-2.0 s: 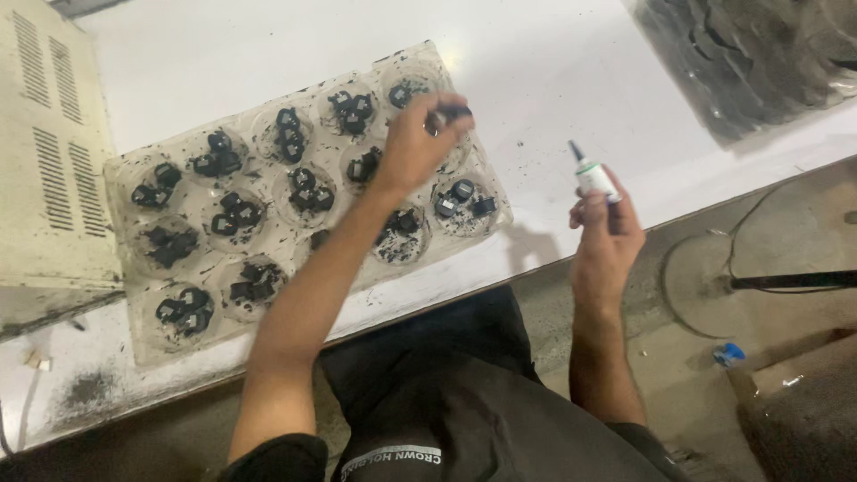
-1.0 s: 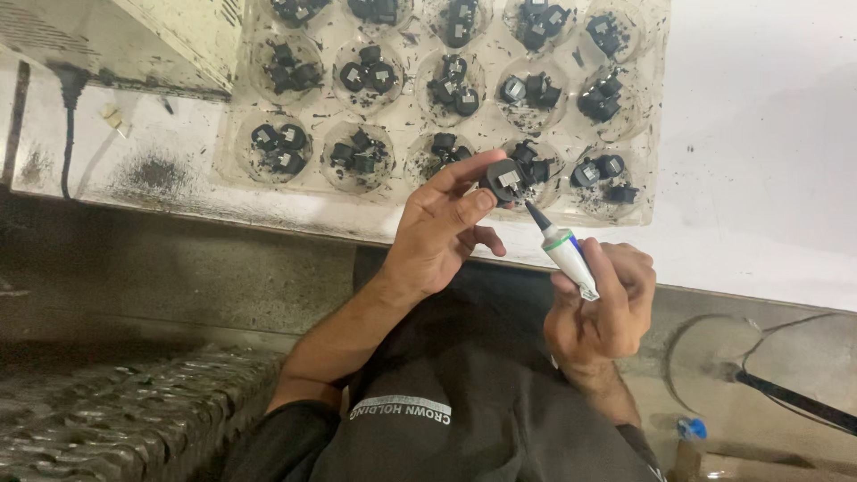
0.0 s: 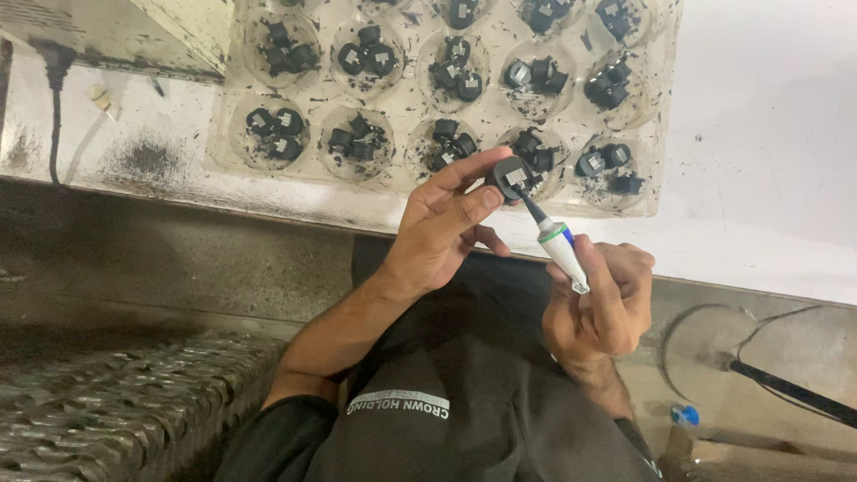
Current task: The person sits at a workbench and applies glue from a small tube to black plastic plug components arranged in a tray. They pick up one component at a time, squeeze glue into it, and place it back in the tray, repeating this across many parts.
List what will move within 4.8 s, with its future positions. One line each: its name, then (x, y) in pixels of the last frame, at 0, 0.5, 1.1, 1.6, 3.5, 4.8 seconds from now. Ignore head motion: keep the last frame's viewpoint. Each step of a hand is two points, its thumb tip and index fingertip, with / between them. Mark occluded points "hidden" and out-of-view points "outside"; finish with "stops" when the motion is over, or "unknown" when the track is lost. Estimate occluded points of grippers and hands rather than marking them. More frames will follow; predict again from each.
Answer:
white glue tube with black nozzle: (560, 248) (565, 246) (566, 240) (563, 239) (699, 233) (571, 267)
black plastic plug component: (510, 177) (519, 201) (518, 201) (518, 199) (650, 18) (650, 18)
left hand: (489, 198)/(504, 152) (496, 200)/(513, 188) (498, 209)/(504, 203) (499, 204)/(506, 202) unknown
right hand: (554, 256)/(582, 237) (560, 257)/(589, 240) (561, 252)/(589, 234) (560, 250)/(585, 232) (712, 252)/(714, 221) (564, 278)/(596, 262)

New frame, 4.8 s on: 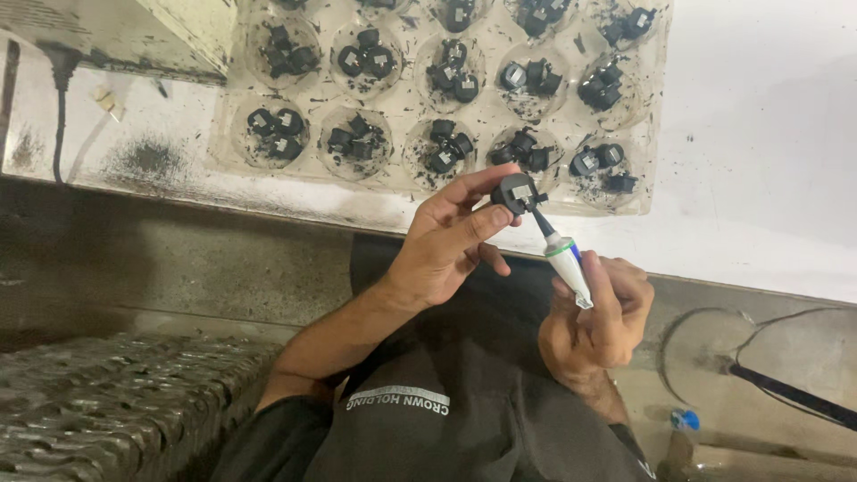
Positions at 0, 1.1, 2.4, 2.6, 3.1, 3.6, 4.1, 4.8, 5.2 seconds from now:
white glue tube with black nozzle: (565, 261) (552, 259) (558, 253) (556, 253) (556, 258) (622, 245) (665, 247) (688, 251) (709, 253)
black plastic plug component: (516, 194) (510, 193) (513, 212) (513, 211) (516, 212) (571, 128) hidden hidden hidden
black plastic plug component: (613, 31) (613, 31) (613, 31) (613, 31) (613, 31) (613, 31) (613, 31) (613, 31) (629, 57)
left hand: (497, 216)/(512, 171) (495, 215)/(506, 172) (497, 219)/(500, 214) (495, 218)/(499, 214) (494, 209)/(499, 222) (556, 138)/(551, 122) outside outside (601, 31)/(597, 24)
right hand: (559, 272)/(589, 255) (555, 274)/(574, 254) (556, 266)/(578, 249) (558, 267)/(576, 249) (555, 271)/(577, 254) (615, 261)/(643, 240) (658, 263)/(689, 247) (687, 268)/(715, 249) (712, 274)/(728, 249)

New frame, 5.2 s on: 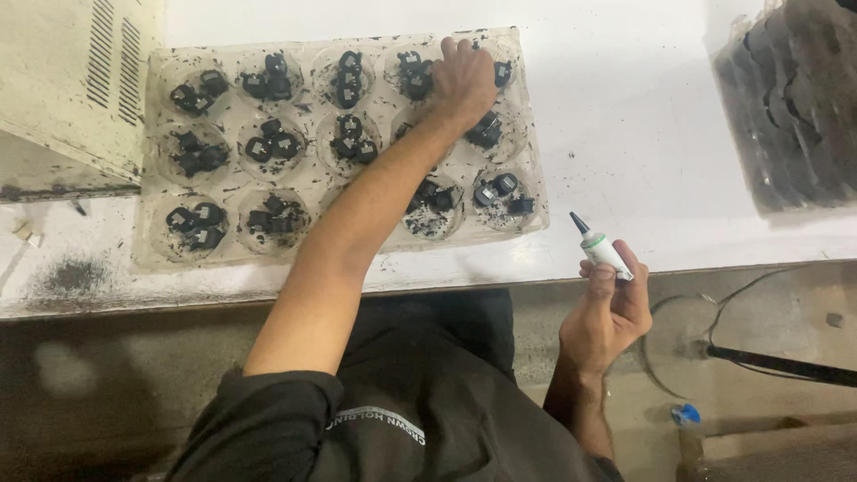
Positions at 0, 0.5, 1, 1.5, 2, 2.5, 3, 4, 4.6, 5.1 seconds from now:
white glue tube with black nozzle: (601, 250) (610, 248) (519, 262) (490, 285) (477, 278) (478, 284) (495, 286) (482, 280) (484, 283) (514, 260)
black plastic plug component: (497, 99) (520, 128) (481, 167) (423, 224) (424, 229) (423, 230) (429, 248) (427, 252) (426, 254) (448, 163)
left hand: (481, 83)/(476, 78) (513, 120)/(515, 122) (502, 304)/(508, 273) (412, 246)/(419, 201) (418, 253)/(422, 209) (415, 253)/(422, 210) (418, 254)/(424, 247) (418, 258)/(424, 254) (416, 253)/(427, 256) (449, 169)/(442, 159)
right hand: (607, 268)/(617, 243) (611, 265)/(628, 237) (526, 283)/(538, 253) (486, 292)/(507, 278) (476, 288)/(491, 276) (478, 292)/(491, 281) (494, 291)/(509, 283) (481, 288)/(493, 278) (483, 291)/(494, 281) (514, 272)/(525, 254)

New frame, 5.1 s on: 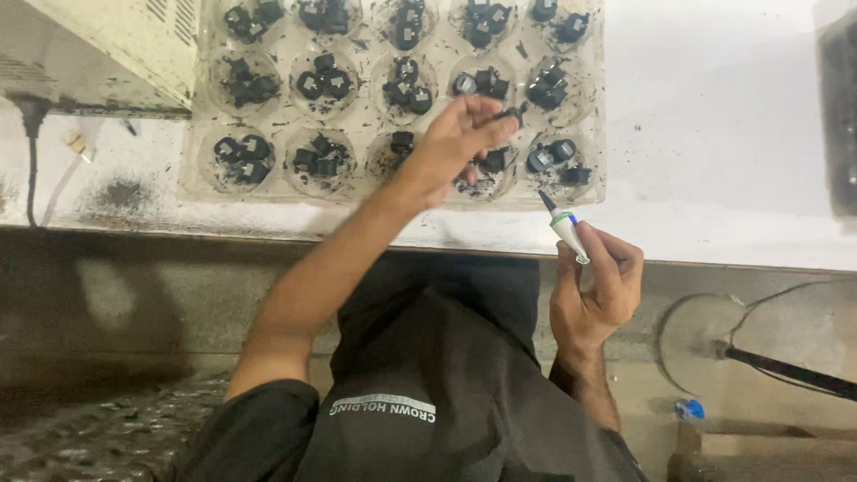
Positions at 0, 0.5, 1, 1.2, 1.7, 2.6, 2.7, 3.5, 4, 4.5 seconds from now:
white glue tube with black nozzle: (566, 230) (603, 233) (633, 231) (662, 235) (692, 220) (581, 229) (570, 235) (520, 247) (520, 252) (529, 252)
black plastic plug component: (509, 119) hidden hidden hidden hidden (550, 35) stops
black plastic plug component: hidden hidden hidden hidden hidden (521, 235) (491, 201) (470, 193) (469, 195) (475, 215)
left hand: (508, 127)/(499, 116) (538, 30)/(559, 10) (549, 48)/(569, 47) (552, 77)/(563, 84) (545, 89)/(546, 84) (515, 253)/(524, 219) (487, 223)/(493, 188) (462, 215)/(470, 173) (462, 216)/(470, 177) (464, 219)/(469, 217)
right hand: (563, 243)/(581, 224) (598, 248)/(621, 230) (626, 247)/(652, 230) (656, 248)/(680, 229) (705, 236)/(708, 205) (586, 249)/(600, 212) (572, 252)/(590, 218) (524, 260)/(536, 239) (524, 267)/(537, 246) (526, 260)/(547, 245)

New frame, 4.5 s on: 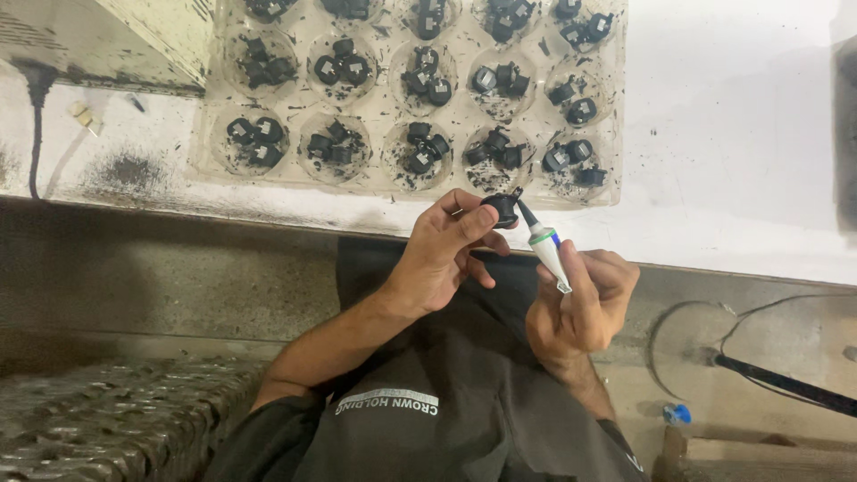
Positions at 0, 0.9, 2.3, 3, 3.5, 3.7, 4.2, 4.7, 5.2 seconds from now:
white glue tube with black nozzle: (546, 250) (539, 247) (654, 235) (639, 252) (564, 244) (539, 245) stops
black plastic plug component: (499, 210) (496, 210) (589, 89) stops
black plastic plug component: (560, 92) (560, 92) hidden (588, 294) (494, 187) (492, 185) (492, 185) (491, 187) (493, 204)
left hand: (482, 214)/(485, 212) (479, 212)/(485, 215) (570, 94)/(567, 96) (568, 296)/(579, 279) (479, 208)/(488, 171) (478, 208)/(487, 168) (480, 208)/(486, 167) (479, 207)/(488, 169) (478, 208)/(484, 198)
right hand: (541, 259)/(565, 244) (537, 258)/(556, 240) (657, 249)/(673, 229) (628, 266)/(658, 245) (559, 256)/(585, 249) (535, 257)/(557, 253) (530, 254)/(547, 248) stops

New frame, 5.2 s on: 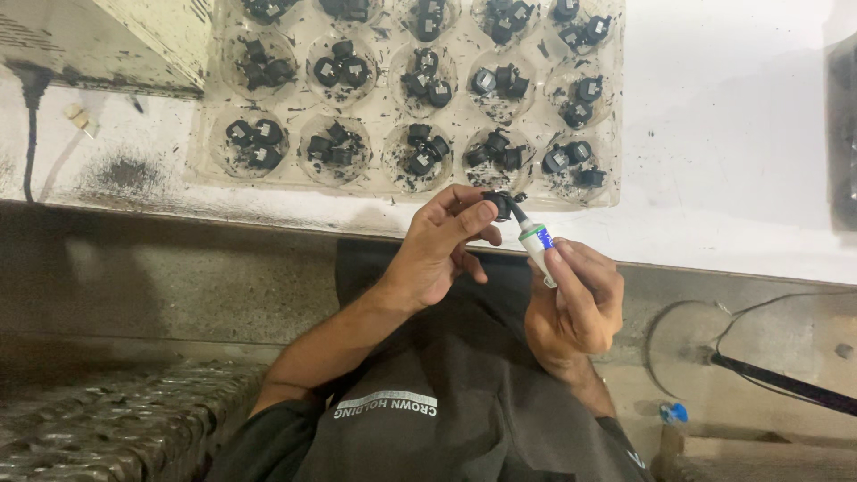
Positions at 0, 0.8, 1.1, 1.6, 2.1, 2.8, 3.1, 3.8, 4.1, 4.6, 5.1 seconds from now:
white glue tube with black nozzle: (538, 246) (541, 240) (538, 240) (536, 245) (653, 227) (671, 226) (673, 228) (598, 243) (579, 243) (545, 253) (539, 248)
black plastic plug component: (497, 205) (498, 205) (497, 204) (495, 205) (545, 104) hidden hidden (562, 89) stops
black plastic plug component: (576, 114) (576, 114) (576, 114) (576, 114) (576, 114) (576, 114) (572, 160) (562, 278) (549, 266) (502, 192) (495, 191)
left hand: (480, 209)/(486, 200) (483, 209)/(485, 210) (481, 208)/(483, 210) (475, 202)/(483, 214) (550, 118)/(543, 97) (563, 97)/(571, 95) (571, 116)/(571, 120) (560, 263)/(567, 256) (533, 275)/(544, 246) (486, 211)/(498, 173) (481, 212)/(491, 172)
right hand: (536, 260)/(550, 255) (543, 254)/(550, 246) (538, 253)/(547, 247) (537, 257)/(546, 252) (641, 241)/(664, 231) (669, 247)/(693, 240) (669, 249)/(694, 240) (595, 262)/(617, 264) (574, 262)/(602, 258) (541, 266)/(565, 267) (536, 267)/(555, 261)

